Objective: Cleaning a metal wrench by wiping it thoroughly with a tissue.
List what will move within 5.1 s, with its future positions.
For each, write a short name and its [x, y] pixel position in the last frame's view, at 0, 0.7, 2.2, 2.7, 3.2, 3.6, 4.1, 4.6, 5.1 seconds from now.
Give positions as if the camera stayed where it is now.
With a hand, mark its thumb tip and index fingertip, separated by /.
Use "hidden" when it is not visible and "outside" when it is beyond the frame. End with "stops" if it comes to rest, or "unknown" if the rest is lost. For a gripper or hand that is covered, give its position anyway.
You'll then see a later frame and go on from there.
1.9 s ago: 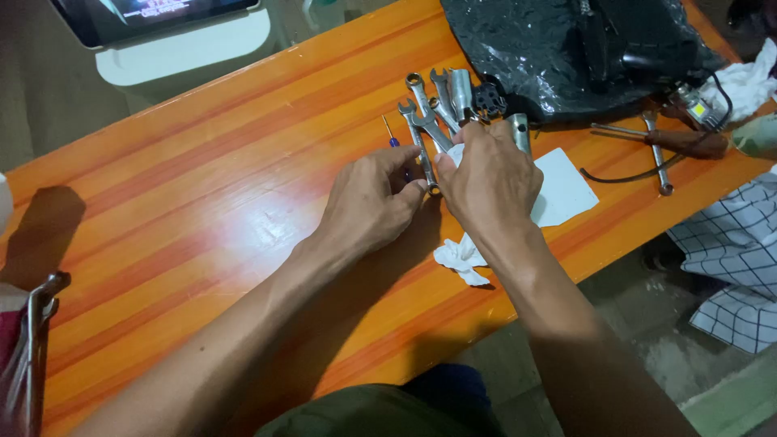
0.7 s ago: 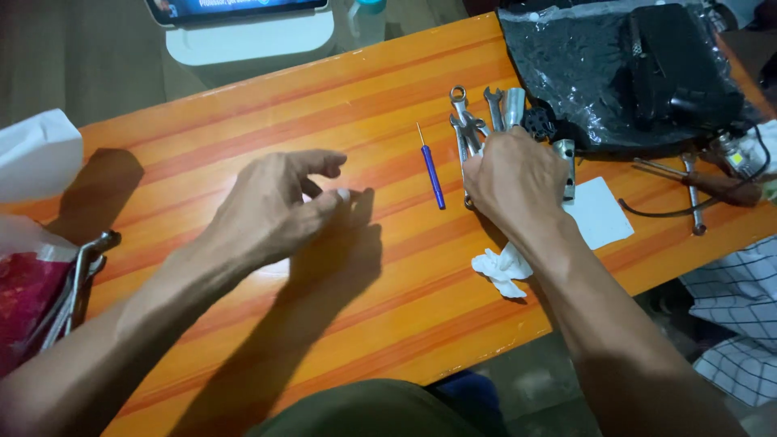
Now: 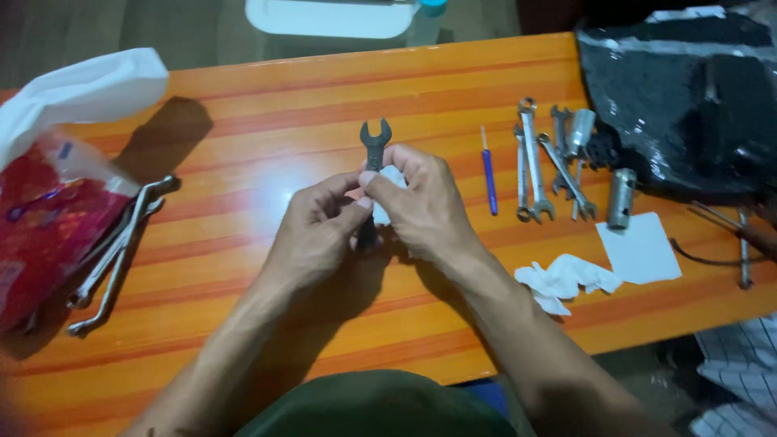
dark double open-end wrench: [370, 185] [263, 207] [308, 210] [290, 194] [308, 214] [295, 207] [292, 210] [294, 209] [266, 216]
crumpled white tissue: [387, 194] [282, 179] [329, 169] [315, 166] [326, 175] [298, 161] [292, 173] [296, 162] [269, 173]
left hand: [367, 201]/[381, 182] [265, 203]/[283, 208] [300, 220]/[319, 216] [270, 206]/[285, 204] [296, 224]/[311, 228] [288, 215]/[302, 219] [284, 216]/[299, 218] [279, 221]/[303, 216] [239, 178]/[270, 214]
right hand: [366, 172]/[365, 181] [291, 187]/[285, 143] [317, 175]/[336, 155] [303, 170]/[319, 146] [316, 163]/[324, 183] [294, 186]/[286, 156] [299, 207]/[277, 171] [297, 193]/[282, 160] [280, 218]/[251, 172]

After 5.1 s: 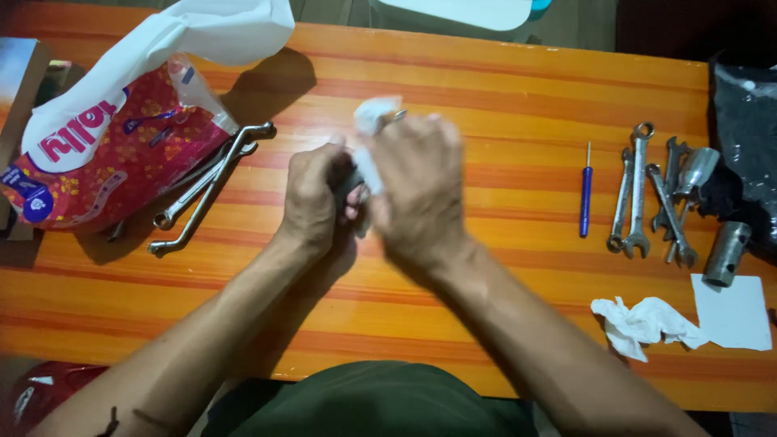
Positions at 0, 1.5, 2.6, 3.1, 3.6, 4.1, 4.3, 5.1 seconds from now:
dark double open-end wrench: [352, 180] [363, 188] [348, 169] [367, 182] [362, 190] [365, 197] [372, 184] [363, 184]
crumpled white tissue: [370, 136] [362, 211] [368, 171] [405, 141] [391, 148] [392, 146] [339, 197] [379, 138]
left hand: [335, 136]/[357, 179] [330, 187]/[361, 191] [327, 152]/[346, 190] [333, 175]/[367, 186] [331, 180]/[366, 188] [341, 183]/[372, 193] [334, 187]/[365, 190] [314, 165]/[367, 187]
right hand: [368, 184]/[354, 131] [351, 219]/[350, 193] [367, 177]/[365, 139] [399, 156]/[404, 119] [400, 156]/[400, 121] [386, 151]/[407, 139] [361, 203]/[363, 193] [386, 148]/[392, 133]

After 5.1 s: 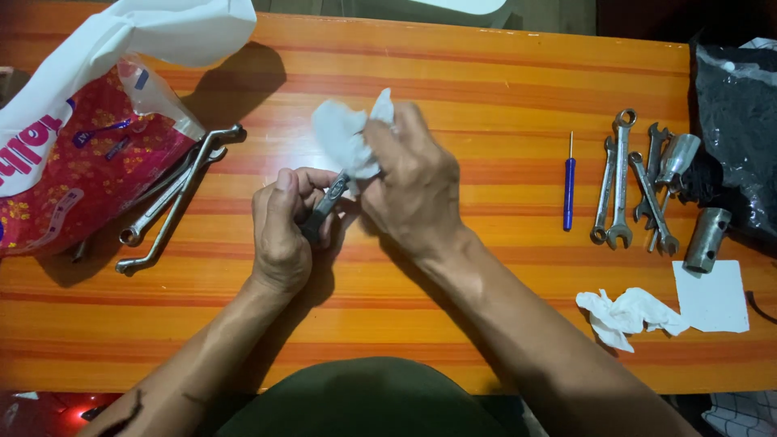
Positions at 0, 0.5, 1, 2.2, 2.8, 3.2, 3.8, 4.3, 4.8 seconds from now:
dark double open-end wrench: [338, 187] [344, 181] [330, 186] [349, 175] [347, 184] [355, 195] [359, 202] [346, 184] [332, 178]
crumpled white tissue: [350, 138] [303, 182] [330, 142] [406, 130] [393, 133] [387, 146] [403, 164] [367, 175] [359, 157]
left hand: [283, 171]/[342, 189] [245, 147]/[315, 163] [275, 145]/[333, 183] [340, 186]/[354, 173] [338, 195]/[346, 206] [348, 202]/[352, 213] [351, 206]/[347, 221] [338, 184]/[340, 210] [327, 180]/[331, 198]
right hand: [358, 148]/[363, 133] [335, 207]/[311, 162] [358, 157]/[340, 139] [380, 153]/[383, 118] [371, 137]/[366, 152] [372, 125]/[373, 159] [387, 158]/[400, 190] [376, 161]/[342, 159] [359, 177]/[355, 157]

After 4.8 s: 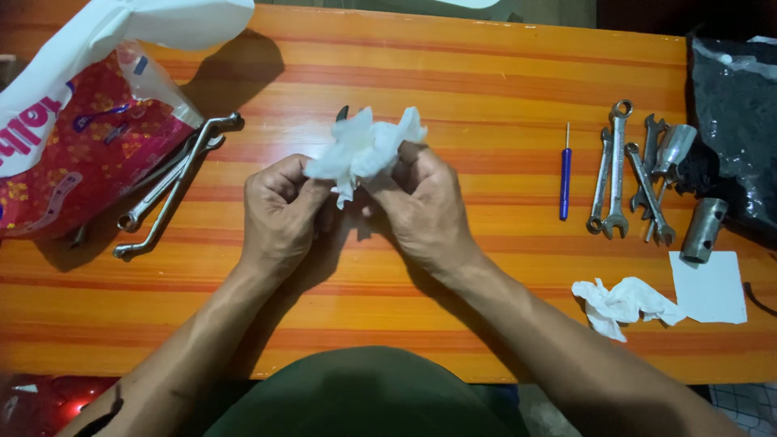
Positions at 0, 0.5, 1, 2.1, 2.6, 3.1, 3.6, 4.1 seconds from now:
dark double open-end wrench: [334, 170] [330, 185] [325, 199] [335, 200] [333, 170] [332, 176] [335, 176] [353, 135]
crumpled white tissue: [362, 148] [354, 133] [345, 134] [338, 148] [332, 158] [342, 164] [344, 156] [346, 153]
left hand: [330, 172]/[333, 190] [338, 179]/[343, 187] [324, 182]/[341, 169] [332, 183]/[342, 175] [333, 182]/[338, 189] [336, 179]/[340, 193] [339, 180]/[344, 196] [337, 181]/[349, 204]
right hand: [362, 168]/[357, 148] [356, 156]/[352, 171] [359, 138]/[338, 164] [344, 154]/[329, 169] [347, 147]/[328, 166] [356, 144]/[359, 162] [352, 144]/[344, 145] [354, 148]/[346, 152]

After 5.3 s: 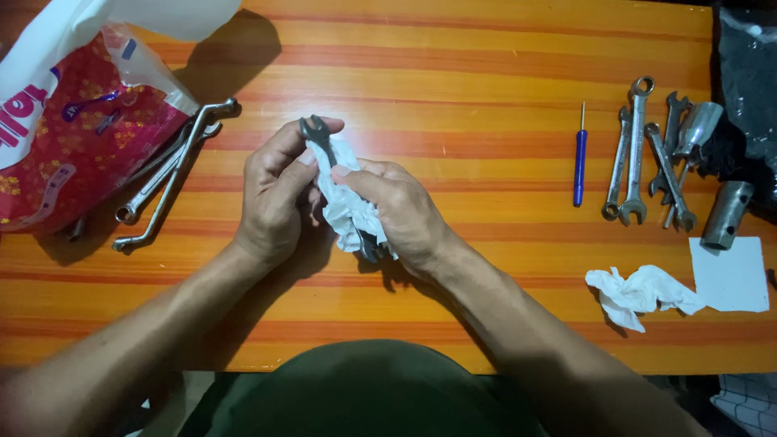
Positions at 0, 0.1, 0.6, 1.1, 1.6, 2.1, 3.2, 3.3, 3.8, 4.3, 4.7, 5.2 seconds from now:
dark double open-end wrench: [342, 188] [341, 188] [338, 189] [361, 181] [348, 187] [347, 181] [362, 167] [362, 166] [367, 174] [309, 177] [325, 168] [307, 165]
crumpled white tissue: [348, 204] [347, 204] [353, 213] [374, 200] [375, 193] [403, 194] [457, 141] [455, 138] [429, 160] [330, 157] [364, 186] [334, 167]
left hand: [315, 152]/[338, 129] [313, 154]/[335, 130] [307, 157]/[309, 151] [338, 168]/[328, 148] [352, 180]/[328, 190] [306, 137]/[309, 174] [339, 172]/[340, 184] [338, 172]/[339, 184] [341, 175]/[341, 186] [337, 177]/[336, 191] [294, 137]/[300, 185] [322, 163]/[328, 168]
right hand: [337, 168]/[318, 195] [338, 168]/[319, 194] [340, 172]/[321, 205] [353, 175]/[334, 183] [347, 195]/[345, 198] [385, 190]/[379, 196] [442, 116]/[439, 115] [456, 106]/[453, 102] [409, 143]/[410, 164] [334, 179]/[339, 156] [364, 175]/[359, 145] [355, 176]/[326, 124]

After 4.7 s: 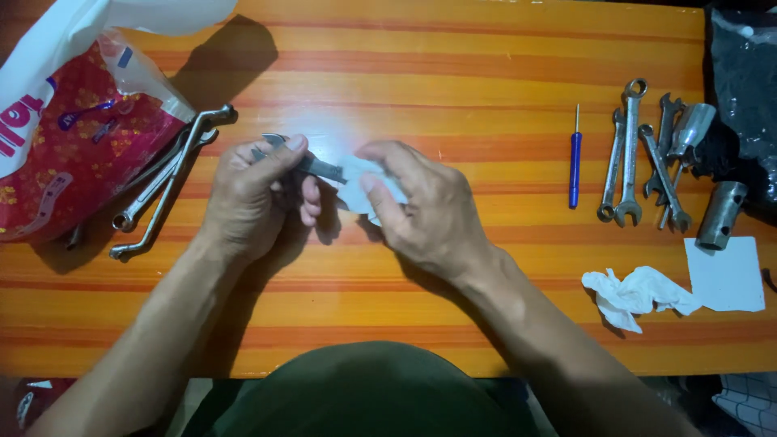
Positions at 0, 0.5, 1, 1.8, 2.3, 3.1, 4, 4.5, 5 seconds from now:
dark double open-end wrench: [325, 170] [308, 167] [327, 177] [322, 174] [317, 170] [333, 171] [316, 170] [314, 166] [334, 172]
crumpled white tissue: [364, 188] [334, 169] [353, 178] [348, 189] [350, 184] [359, 179] [336, 179] [341, 181] [358, 191]
left hand: [295, 139]/[301, 187] [323, 166]/[328, 171] [329, 172]/[332, 175] [317, 166]/[321, 171] [326, 168]/[321, 171] [315, 159]/[315, 162] [318, 167]/[321, 153] [315, 161]/[319, 148] [297, 153]/[307, 139]
right hand: [364, 177]/[359, 147] [355, 178]/[327, 127] [374, 179]/[350, 149] [370, 184]/[348, 151] [363, 180]/[346, 149] [374, 180]/[354, 158] [337, 191]/[332, 139] [336, 188]/[334, 149] [373, 201]/[338, 161]

